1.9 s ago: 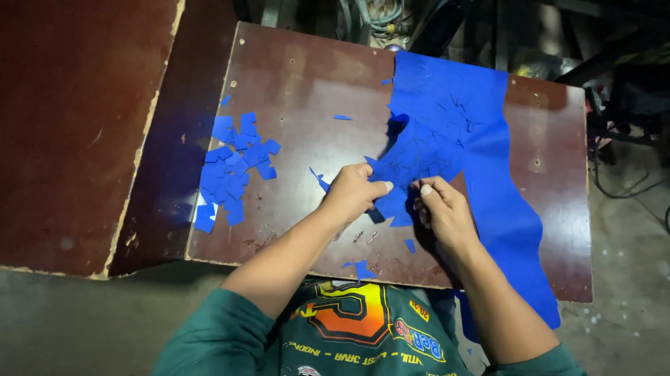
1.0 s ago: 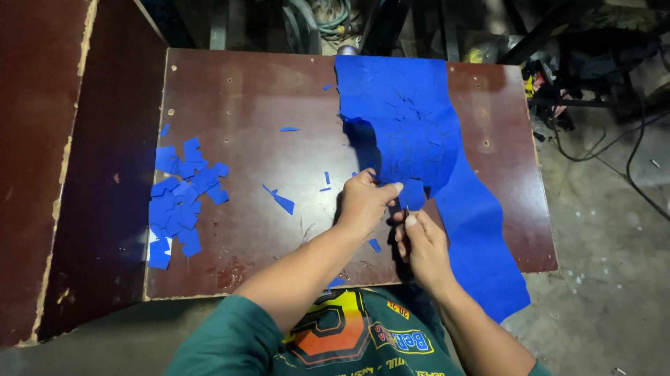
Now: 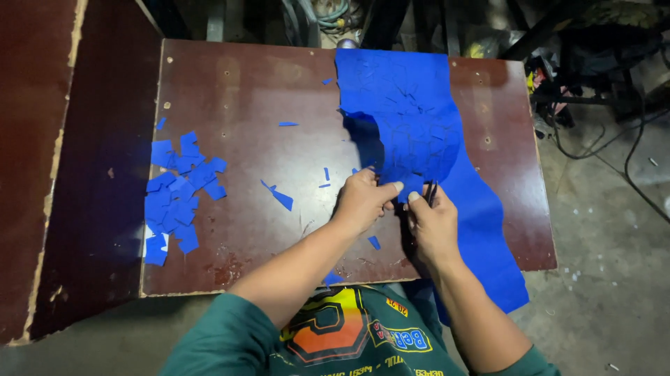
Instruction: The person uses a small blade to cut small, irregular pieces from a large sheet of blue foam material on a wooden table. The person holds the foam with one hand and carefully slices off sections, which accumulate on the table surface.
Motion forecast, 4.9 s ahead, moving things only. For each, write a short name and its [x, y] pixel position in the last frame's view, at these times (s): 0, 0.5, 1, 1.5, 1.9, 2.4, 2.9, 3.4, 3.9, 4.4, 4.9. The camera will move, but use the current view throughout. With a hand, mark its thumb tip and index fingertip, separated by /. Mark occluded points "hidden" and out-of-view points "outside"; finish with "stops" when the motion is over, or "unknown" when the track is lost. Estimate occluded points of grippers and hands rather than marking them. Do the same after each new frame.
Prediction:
small dark thread snips: [429, 196] [436, 193] [426, 197] [406, 217] [403, 205] [405, 206] [407, 203] stops
left hand: [403, 187]/[393, 191] [399, 205]/[393, 208] [398, 191]/[391, 187] [390, 183]/[387, 189] [399, 183]/[397, 191] [396, 185]/[393, 194] [400, 186]/[396, 198] [405, 191]/[398, 201] [398, 187]/[392, 198] stops
right hand: [413, 196]/[412, 196] [424, 194]/[419, 190] [406, 197]/[410, 195] [417, 220]/[400, 212] [406, 205]/[392, 214] [405, 205]/[393, 219] [404, 200]/[389, 216] [404, 197]/[392, 221] stops

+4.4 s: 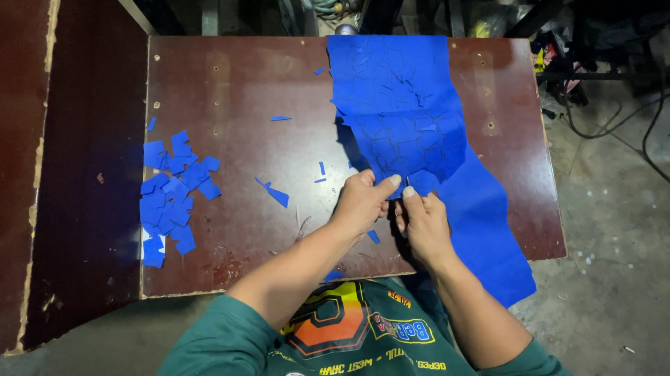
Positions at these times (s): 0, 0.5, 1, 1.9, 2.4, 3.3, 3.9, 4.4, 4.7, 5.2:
large blue foam sheet: [433, 136] [434, 136] [435, 136] [435, 136] [436, 137] [424, 141] [408, 134] [403, 132] [401, 133] [395, 135]
small dark thread snips: [407, 189] [407, 190] [405, 191] [405, 191] [404, 190] [404, 207] [368, 191] [350, 180] [349, 193] [335, 193]
left hand: [396, 180]/[391, 192] [393, 177]/[388, 189] [391, 173]/[388, 188] [392, 175]/[390, 187] [392, 176]/[390, 189] [362, 174]/[363, 176] [342, 205]/[340, 191] [333, 194]/[331, 190] [320, 183]/[325, 181] [310, 192]/[320, 183]
right hand: [406, 187]/[394, 213] [404, 189]/[393, 215] [403, 191]/[391, 214] [403, 188]/[393, 212] [402, 189]/[392, 212] [406, 205]/[396, 185] [369, 183]/[349, 174] [349, 184]/[342, 179] [347, 185]/[335, 181] [341, 196]/[337, 210]

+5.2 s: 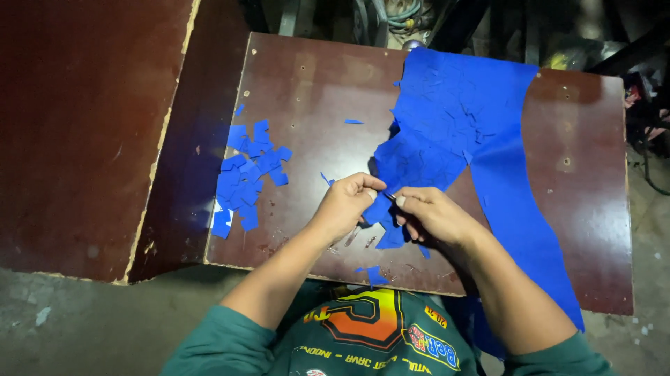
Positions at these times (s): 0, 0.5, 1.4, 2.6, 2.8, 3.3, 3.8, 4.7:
left hand: [372, 195]/[383, 188] [371, 212]/[377, 185] [373, 212]/[371, 193] [367, 209]/[367, 191] [375, 198]/[374, 182] [374, 198]/[370, 194] [363, 199]/[366, 184] [365, 206]/[365, 200]
right hand: [400, 205]/[393, 217] [393, 205]/[398, 223] [388, 204]/[394, 220] [388, 208]/[391, 223] [396, 193]/[398, 212] [394, 185]/[380, 181] [398, 186]/[387, 190] [400, 189]/[389, 195]

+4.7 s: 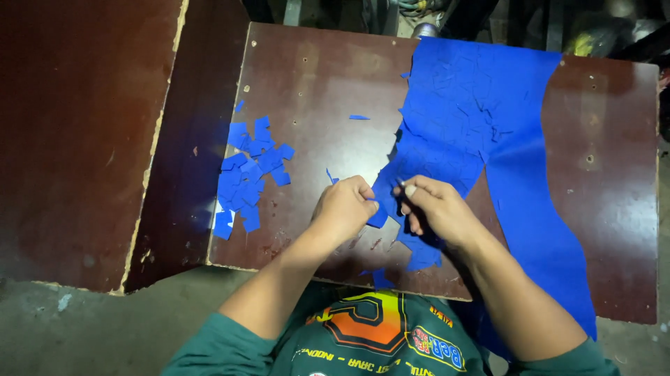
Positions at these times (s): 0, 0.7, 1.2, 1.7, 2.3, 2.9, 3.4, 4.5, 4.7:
large blue foam sheet: [485, 153] [484, 150] [483, 151] [482, 152] [495, 156] [499, 150] stops
small dark thread snips: [405, 192] [399, 207] [408, 194] [375, 149] [458, 121] [477, 121] [478, 120] [406, 168] [401, 171]
left hand: [369, 208]/[369, 201] [366, 198]/[371, 189] [366, 185]/[367, 180] [365, 195]/[367, 186] [383, 187]/[375, 177] [385, 167]/[377, 167] [385, 168]/[387, 161] [379, 161]/[383, 159] [378, 161]/[382, 159]
right hand: [407, 190]/[395, 196] [401, 215]/[403, 209] [416, 191]/[402, 183] [379, 166]/[378, 139] [447, 118]/[453, 112] [464, 118]/[463, 114] [466, 116]/[462, 110] [410, 170]/[402, 177] [398, 166]/[399, 190]

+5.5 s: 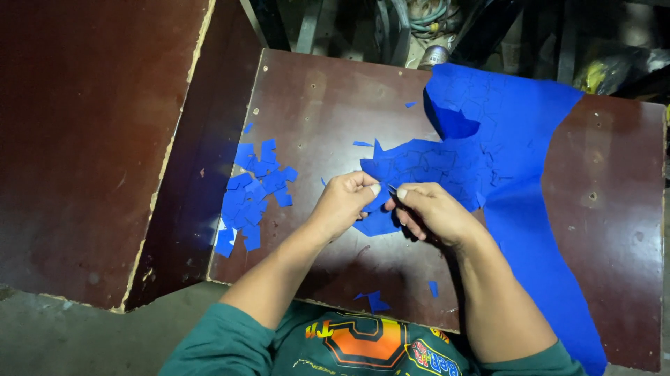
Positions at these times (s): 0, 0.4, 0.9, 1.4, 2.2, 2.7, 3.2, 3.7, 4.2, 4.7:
large blue foam sheet: [490, 182] [490, 182] [490, 181] [483, 183] [465, 189] stops
small dark thread snips: [397, 194] [393, 193] [392, 192] [417, 180] [454, 163] [471, 186] [468, 190] [470, 192] [452, 195] [443, 203]
small blue foam piece: hidden hidden hidden hidden hidden [431, 186] [420, 176] [438, 186] [428, 169] [429, 171]
left hand: [374, 191]/[380, 190] [377, 196]/[380, 196] [376, 195]/[381, 196] [445, 191]/[456, 186] [422, 182]/[431, 174] [428, 201]/[427, 176] [417, 177]/[418, 170] [432, 201]/[432, 191] [421, 171]/[421, 173] [425, 175]/[423, 177]
right hand: [395, 192]/[394, 212] [391, 192]/[396, 215] [391, 191]/[397, 210] [384, 219]/[391, 234] [461, 161]/[449, 156] [444, 190]/[452, 172] [471, 185]/[456, 174] [444, 196]/[454, 182] [456, 192]/[441, 182] [448, 201]/[432, 195]

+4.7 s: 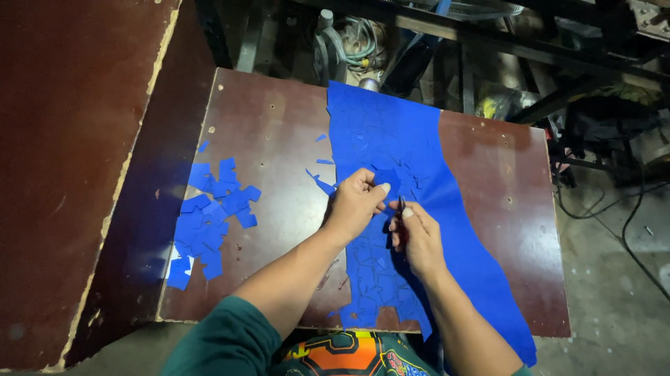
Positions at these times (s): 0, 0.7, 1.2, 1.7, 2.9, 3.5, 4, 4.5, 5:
small dark thread snips: [402, 212] [401, 211] [401, 210] [400, 211] [404, 210] [415, 222] [400, 215] [407, 210] [400, 220]
small blue foam piece: [388, 183] [390, 186] [390, 186] [391, 187] [395, 194] [394, 189] [389, 185] [398, 195] [391, 188]
left hand: [385, 187]/[383, 189] [386, 191]/[384, 193] [387, 194]/[385, 196] [388, 192]/[386, 196] [390, 203]/[391, 205] [389, 198]/[389, 197] [388, 192]/[387, 194] [392, 201]/[390, 200] [382, 194]/[386, 188]
right hand: [406, 210]/[391, 206] [404, 211]/[391, 214] [404, 210]/[392, 214] [404, 210]/[391, 213] [406, 208]/[392, 213] [427, 206]/[410, 197] [404, 213]/[389, 213] [408, 211]/[394, 216] [405, 215]/[389, 209]

